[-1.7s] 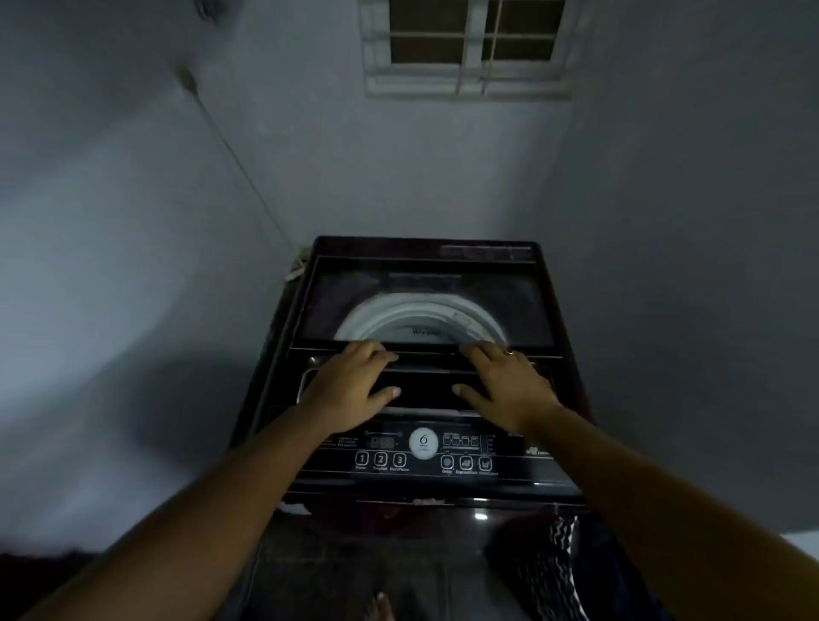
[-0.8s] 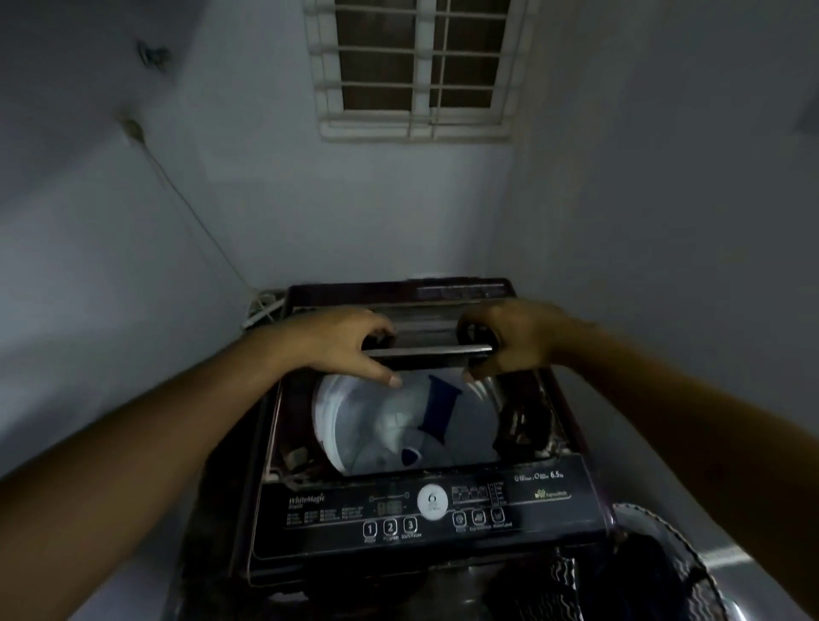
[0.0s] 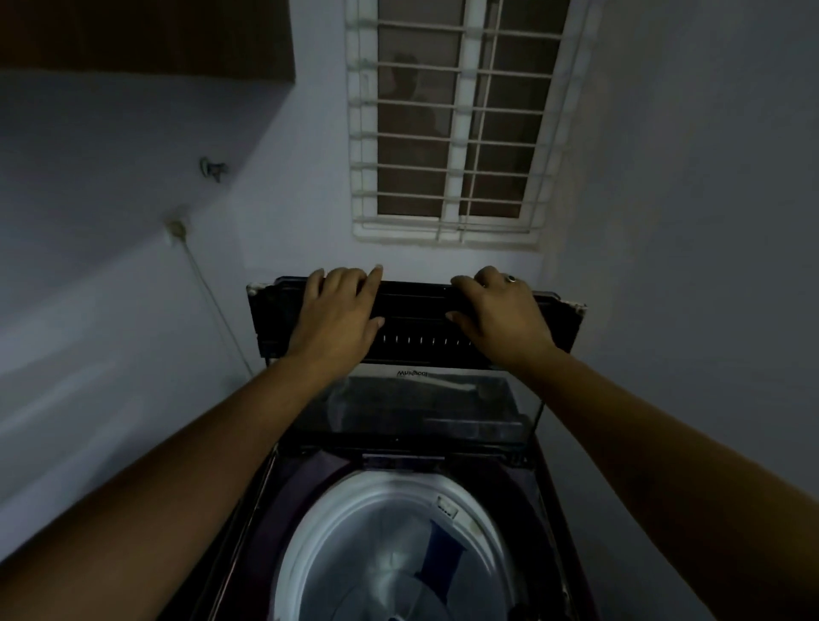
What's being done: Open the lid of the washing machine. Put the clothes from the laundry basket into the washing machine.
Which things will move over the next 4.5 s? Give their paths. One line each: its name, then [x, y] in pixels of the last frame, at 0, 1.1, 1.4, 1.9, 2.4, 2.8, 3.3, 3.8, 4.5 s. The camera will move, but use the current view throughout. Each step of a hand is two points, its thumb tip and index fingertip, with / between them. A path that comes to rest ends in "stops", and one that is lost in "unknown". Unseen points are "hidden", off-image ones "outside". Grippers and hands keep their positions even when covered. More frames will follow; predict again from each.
washing machine lid: [409, 368] [413, 350] [408, 353] [391, 322] stops
left hand: [381, 320]/[375, 267] [397, 326]/[378, 256] [398, 358]/[388, 287] [515, 528]/[516, 446] outside outside outside outside outside
right hand: [453, 312]/[459, 282] [440, 330]/[457, 266] [466, 356]/[482, 293] [599, 552]/[632, 484] outside outside outside outside outside

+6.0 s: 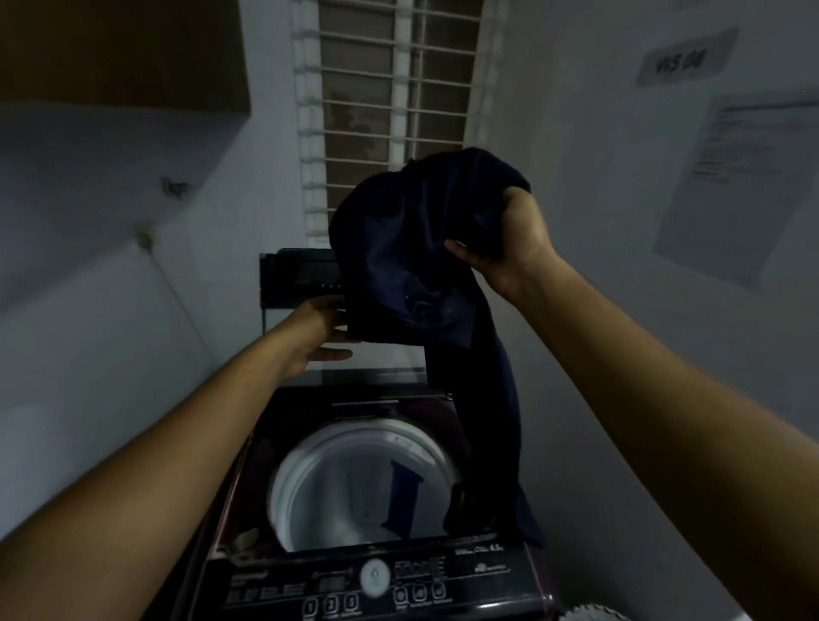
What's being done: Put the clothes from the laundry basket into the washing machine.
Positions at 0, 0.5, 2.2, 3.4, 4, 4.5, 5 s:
navy blue garment: [429, 275] [350, 276] [360, 526] hidden hidden hidden hidden
left hand: [355, 309]/[361, 303] [343, 300]/[374, 307] [348, 481]/[355, 474] [647, 595]/[646, 591] outside outside [689, 536]/[702, 555]
right hand: [492, 198]/[473, 191] [412, 214]/[393, 205] [378, 477]/[378, 478] outside/[668, 613] outside outside [785, 602]/[813, 612]

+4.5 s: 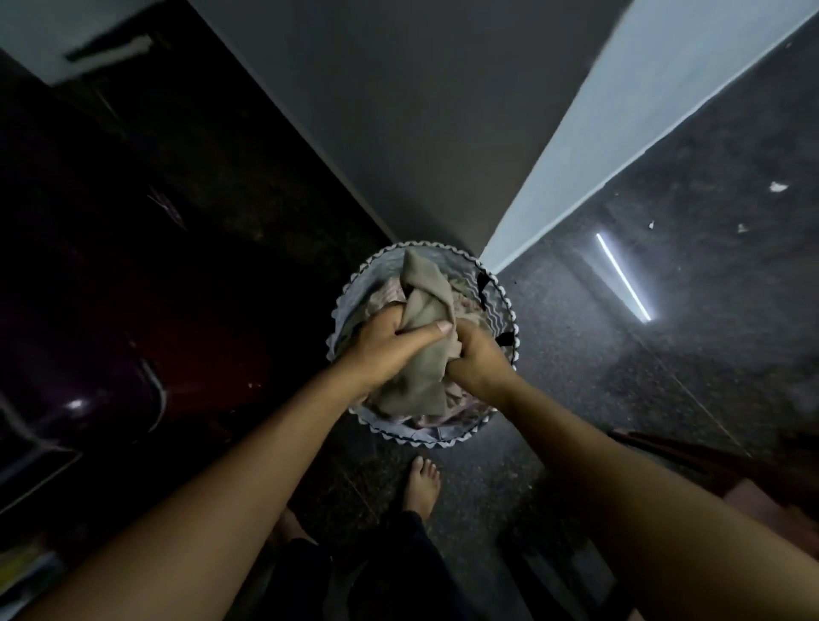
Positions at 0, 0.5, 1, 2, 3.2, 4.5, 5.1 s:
khaki garment: [422, 339] [478, 264] hidden hidden outside hidden hidden
pink striped floral garment: [442, 410] [442, 410] [442, 410] [442, 410] [442, 410] [442, 410] [415, 343]
left hand: [450, 322]/[443, 319] [170, 36]/[234, 105] unknown
right hand: [433, 365]/[424, 333] [533, 141]/[640, 122] unknown

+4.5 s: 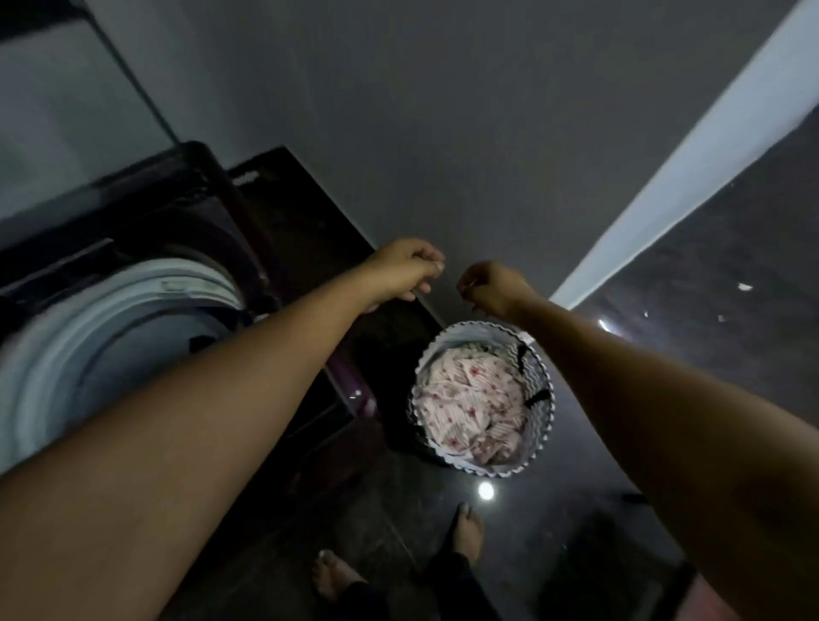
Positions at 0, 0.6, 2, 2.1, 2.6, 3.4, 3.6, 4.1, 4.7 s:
pink striped floral garment: [471, 405] [477, 400] [598, 176] [630, 97] [408, 26] outside outside [150, 344] [187, 377]
left hand: [440, 267]/[445, 263] [465, 410]/[452, 373] [554, 345]/[542, 298] [560, 270]/[544, 251] outside outside outside [137, 354]/[152, 350] [133, 307]/[149, 307]
right hand: [469, 296]/[461, 298] [479, 410]/[481, 389] [633, 115]/[591, 106] [677, 6]/[603, 22] [546, 74]/[533, 83] outside [18, 307]/[52, 281] [167, 343]/[201, 332] [171, 309]/[183, 290]

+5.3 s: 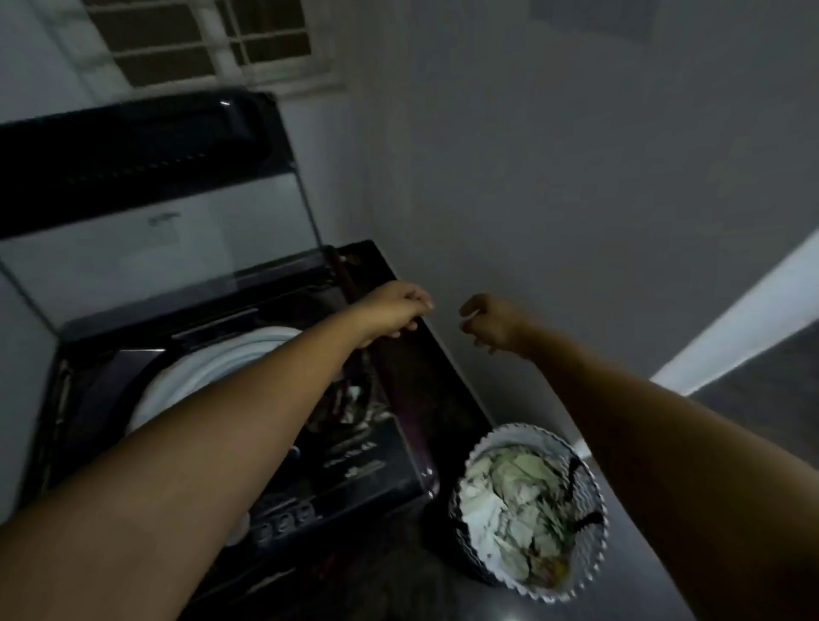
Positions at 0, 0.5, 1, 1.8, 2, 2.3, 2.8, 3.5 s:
pale green patterned sheet: [516, 512] [516, 512] [521, 504] [544, 490] [546, 488] [546, 485] [614, 476] [767, 413]
left hand: [430, 304]/[434, 303] [537, 438]/[536, 438] [519, 482]/[500, 462] [553, 483]/[550, 474] [546, 476]/[543, 462] [509, 475]/[492, 463] [581, 520]/[559, 430] [726, 188]/[768, 209]
right hand: [464, 324]/[464, 314] [569, 461]/[564, 452] [531, 497]/[532, 480] [556, 510]/[559, 470] [572, 499]/[564, 492] [594, 480]/[592, 483] [651, 426]/[646, 427] [739, 413]/[792, 313]

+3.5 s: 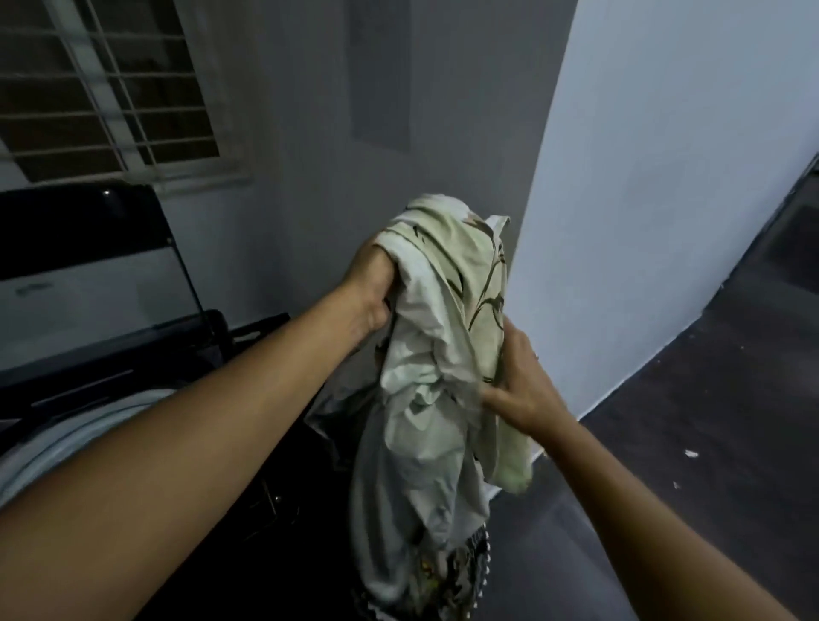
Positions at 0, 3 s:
pale green patterned sheet: [435, 365] outside
left hand: [409, 234]/[437, 245] outside
right hand: [457, 380]/[488, 312] [73, 343]/[53, 358]

